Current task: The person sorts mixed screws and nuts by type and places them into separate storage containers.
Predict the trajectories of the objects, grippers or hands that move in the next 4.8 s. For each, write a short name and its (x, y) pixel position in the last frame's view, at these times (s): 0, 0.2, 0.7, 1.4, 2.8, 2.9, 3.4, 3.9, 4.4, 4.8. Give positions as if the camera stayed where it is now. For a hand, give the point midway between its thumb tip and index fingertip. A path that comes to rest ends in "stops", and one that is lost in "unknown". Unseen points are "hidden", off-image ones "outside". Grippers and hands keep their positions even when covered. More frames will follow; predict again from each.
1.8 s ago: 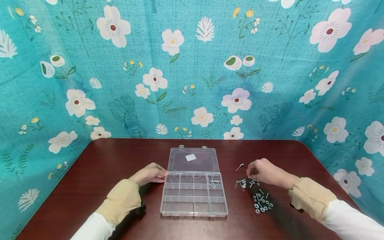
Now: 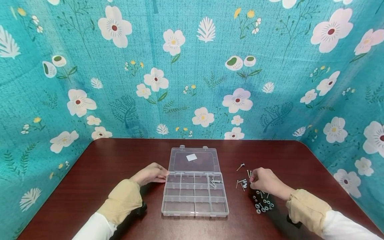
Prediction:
short silver screw: (251, 182) (246, 179) (234, 174) (217, 177) hidden hidden hidden hidden hidden hidden
short silver screw: (262, 191) (262, 191) (262, 191) (262, 191) (262, 191) (262, 191) (262, 192) (261, 192) (257, 189) (246, 176)
right hand: (255, 186) (250, 180) (238, 177) (221, 177) (256, 176) (259, 178) (267, 194) (267, 196) (262, 189) (248, 177)

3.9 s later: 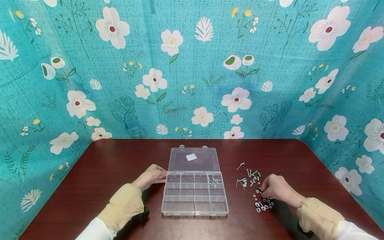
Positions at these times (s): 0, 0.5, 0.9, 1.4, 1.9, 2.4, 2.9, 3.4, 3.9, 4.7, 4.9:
short silver screw: (261, 191) (257, 188) (245, 175) (223, 174) (216, 175) hidden hidden hidden hidden hidden hidden
short silver screw: hidden hidden hidden hidden hidden hidden (252, 184) (251, 184) (250, 184) (241, 184) (235, 181)
right hand: (266, 195) (262, 188) (248, 176) (227, 174) (219, 175) (235, 178) (249, 176) (253, 185) (253, 187) (245, 185) (239, 183)

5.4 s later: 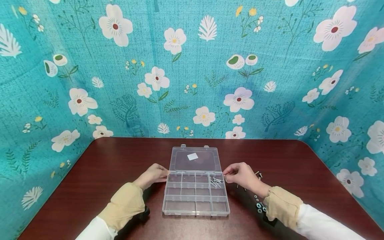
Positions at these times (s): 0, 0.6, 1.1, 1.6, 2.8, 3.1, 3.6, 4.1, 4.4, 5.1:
long silver screw: hidden hidden hidden hidden (241, 179) (240, 177) (228, 176) (219, 185) (218, 192) (218, 192)
right hand: (229, 177) (227, 172) (235, 173) (240, 177) (246, 182) (245, 178) (232, 178) (223, 186) (222, 186) (232, 170)

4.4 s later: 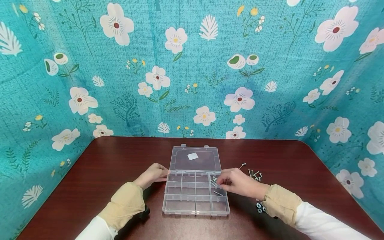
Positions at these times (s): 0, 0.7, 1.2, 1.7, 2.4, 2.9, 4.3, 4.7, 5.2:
long silver screw: hidden hidden (250, 173) (250, 173) (249, 172) (244, 168) (221, 179) (217, 187) (218, 193)
right hand: (222, 186) (233, 170) (243, 162) (252, 168) (253, 174) (247, 169) (227, 182) (221, 187) (227, 174)

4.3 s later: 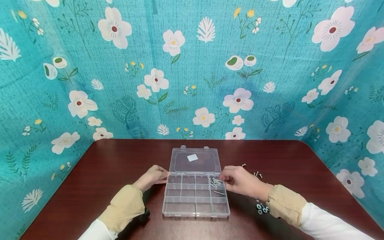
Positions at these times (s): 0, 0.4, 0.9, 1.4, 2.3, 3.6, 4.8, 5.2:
long silver screw: (221, 180) (216, 188) (217, 194) (217, 194) (217, 194) (217, 194) (217, 194) hidden
long silver screw: hidden (254, 177) (254, 177) (254, 177) (254, 175) (249, 169) (220, 182) (218, 193)
right hand: (227, 183) (221, 189) (227, 175) (241, 165) (258, 172) (253, 171) (224, 185) (221, 187)

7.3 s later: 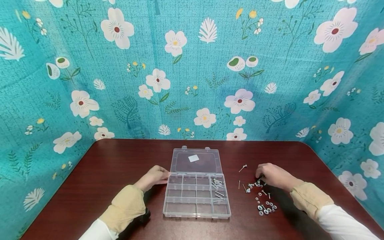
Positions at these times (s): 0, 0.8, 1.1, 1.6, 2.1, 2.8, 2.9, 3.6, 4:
long silver screw: (260, 179) (254, 176) (251, 172) (242, 176) (229, 184) (219, 190) (218, 195) hidden hidden
right hand: (263, 179) (258, 178) (255, 175) (246, 179) (234, 185) (222, 189) (223, 188) (235, 170) (243, 176)

